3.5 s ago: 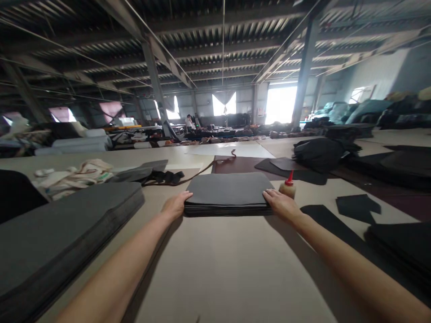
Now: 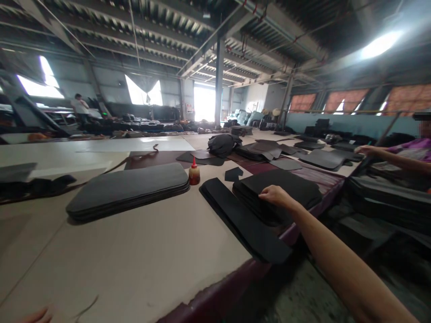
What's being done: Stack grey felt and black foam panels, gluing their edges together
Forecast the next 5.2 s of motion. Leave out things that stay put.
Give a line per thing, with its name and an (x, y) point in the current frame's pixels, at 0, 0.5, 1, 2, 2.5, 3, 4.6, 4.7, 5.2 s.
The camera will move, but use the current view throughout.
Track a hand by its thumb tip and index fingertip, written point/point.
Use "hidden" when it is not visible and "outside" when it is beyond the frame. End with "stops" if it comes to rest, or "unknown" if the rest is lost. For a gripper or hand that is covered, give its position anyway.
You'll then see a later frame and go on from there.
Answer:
rounded black foam panel: (278, 185) (246, 205) (170, 252) (142, 268) (138, 263) (129, 266) (123, 276) stops
glue bottle with red nozzle: (194, 174) (194, 174) (194, 174) (194, 174) (194, 174) (194, 174) (191, 170) (182, 180) (139, 241)

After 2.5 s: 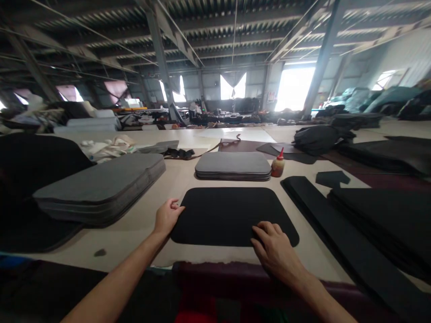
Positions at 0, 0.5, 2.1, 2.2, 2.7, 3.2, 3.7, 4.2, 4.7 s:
glue bottle with red nozzle: (277, 166) (277, 166) (278, 159) (270, 166) (236, 202) (214, 205) (200, 215) (199, 216) (197, 208)
left hand: (184, 206)/(179, 201) (226, 231)/(224, 216) (229, 237)/(229, 220) (230, 238)/(229, 220) (236, 241)/(229, 223) (237, 240)/(233, 224) (235, 240)/(234, 220) (234, 241)/(233, 222) (236, 240)/(233, 224)
right hand: (255, 238)/(252, 231) (253, 237)/(250, 231) (274, 159)/(278, 155) (268, 168)/(266, 162) (240, 201)/(239, 195) (215, 200)/(220, 194) (200, 215)/(201, 204) (198, 215)/(198, 204) (195, 205)/(195, 197)

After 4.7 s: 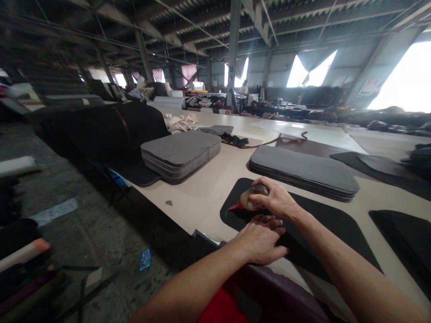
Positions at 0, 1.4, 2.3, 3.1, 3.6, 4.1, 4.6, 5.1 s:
glue bottle with red nozzle: (252, 199) (303, 181) (397, 215) outside outside (414, 298) (304, 237) (256, 217)
left hand: (290, 251)/(287, 232) (286, 249)/(287, 230) (275, 226)/(268, 206) (276, 229)/(265, 200) (276, 230)/(266, 200) (262, 207)/(266, 199) (252, 198)/(266, 198) (255, 199)/(265, 200)
right hand: (252, 196)/(253, 188) (300, 176)/(304, 173) (386, 209)/(399, 207) outside outside (424, 298)/(419, 279) (308, 235)/(307, 222) (259, 217)/(260, 206)

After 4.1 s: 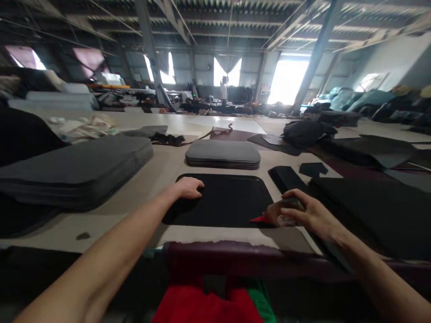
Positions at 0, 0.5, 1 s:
glue bottle with red nozzle: (279, 213) (226, 206) (190, 207)
left hand: (200, 196)/(204, 188) (190, 192)/(204, 187) (193, 192)/(203, 189)
right hand: (281, 210)/(281, 201) (227, 203)/(227, 194) (192, 206)/(191, 196)

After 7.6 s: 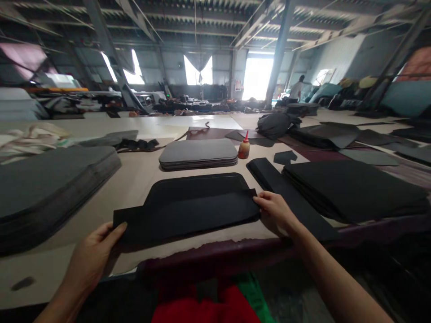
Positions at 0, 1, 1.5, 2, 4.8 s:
long black foam strip: (187, 218) (189, 216) (191, 219) (191, 219) (212, 218)

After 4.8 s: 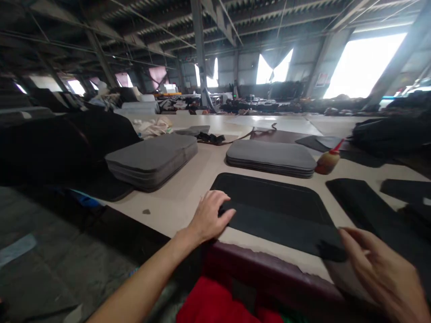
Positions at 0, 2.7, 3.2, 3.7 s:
glue bottle with red nozzle: (328, 161) hidden (260, 195) (238, 204)
left hand: (232, 211)/(230, 200) (205, 230)/(214, 208) (203, 218)/(210, 202) (204, 213)/(209, 205)

